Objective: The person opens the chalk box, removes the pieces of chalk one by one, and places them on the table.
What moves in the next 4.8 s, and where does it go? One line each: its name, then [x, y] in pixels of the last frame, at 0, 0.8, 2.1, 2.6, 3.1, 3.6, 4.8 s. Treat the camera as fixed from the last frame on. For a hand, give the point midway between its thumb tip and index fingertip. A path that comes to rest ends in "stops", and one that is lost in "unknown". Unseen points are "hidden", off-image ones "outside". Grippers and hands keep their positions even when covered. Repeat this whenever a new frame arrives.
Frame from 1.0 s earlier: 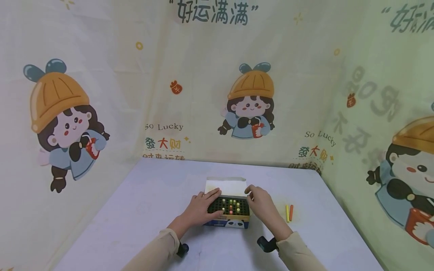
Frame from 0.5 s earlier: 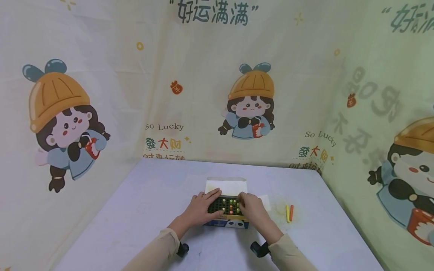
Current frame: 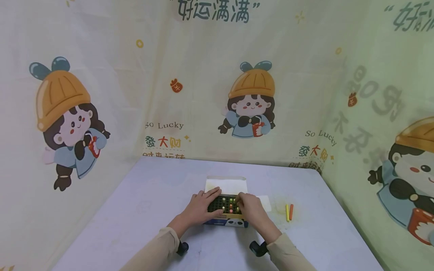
pale yellow chalk stick: [237, 202] [238, 201] [238, 199] [239, 195] [239, 194] [241, 191] [260, 188]
right hand: [237, 206] [237, 205] [237, 206] [238, 198] [238, 199] [241, 195] [261, 193]

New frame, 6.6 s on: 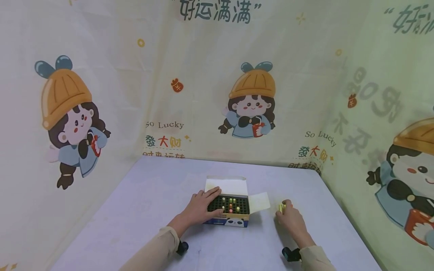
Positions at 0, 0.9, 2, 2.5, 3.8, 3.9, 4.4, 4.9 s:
right hand: [284, 212] [287, 215] [269, 191] [255, 191] [229, 209] stops

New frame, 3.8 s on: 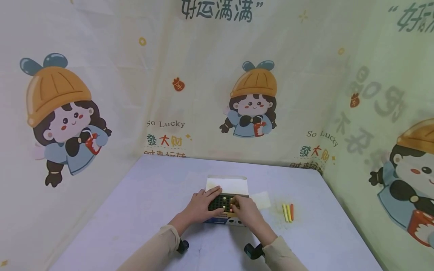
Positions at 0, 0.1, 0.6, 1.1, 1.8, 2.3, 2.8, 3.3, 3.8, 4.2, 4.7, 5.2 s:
orange chalk stick: [231, 205] [231, 205] [231, 205] [232, 204] [232, 203] [232, 203] [231, 203] [231, 201] [232, 199] [238, 192] [247, 187] [256, 186]
right hand: [230, 208] [230, 208] [230, 208] [230, 207] [230, 204] [229, 205] [230, 208] [229, 207] [230, 201] [236, 195] [246, 187] [256, 187]

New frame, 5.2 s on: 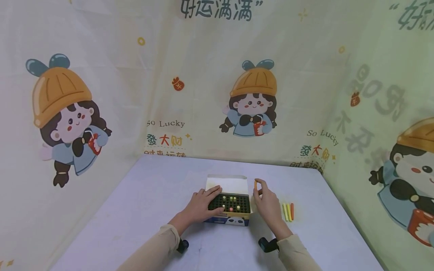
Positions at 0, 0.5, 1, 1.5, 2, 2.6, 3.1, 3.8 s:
orange chalk stick: [256, 186] [264, 188] [273, 191] [278, 203] [279, 207] [282, 209] [283, 209] hidden
right hand: [256, 187] [265, 188] [275, 191] [280, 205] [281, 210] [283, 212] [284, 211] [278, 193]

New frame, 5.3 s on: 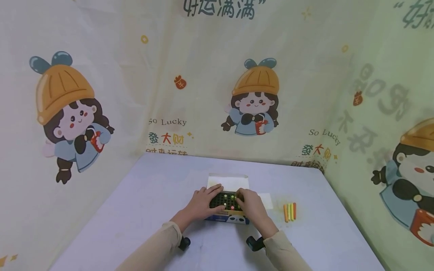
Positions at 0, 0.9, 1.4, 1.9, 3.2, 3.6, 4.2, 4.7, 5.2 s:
yellow chalk stick: [236, 198] [236, 197] [236, 197] [236, 196] [237, 194] [239, 192] [236, 191] [242, 186] [251, 183]
right hand: [235, 201] [235, 199] [235, 196] [235, 200] [236, 200] [237, 196] [236, 199] [241, 196] [250, 192]

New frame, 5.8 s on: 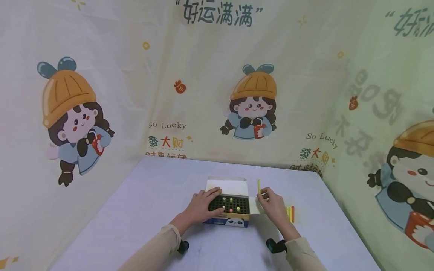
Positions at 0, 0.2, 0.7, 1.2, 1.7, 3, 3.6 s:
yellow chalk stick: [258, 187] [261, 187] [268, 188] [276, 195] [280, 204] [285, 214] [285, 215]
right hand: [260, 197] [263, 197] [269, 197] [277, 204] [282, 215] [290, 222] [293, 222]

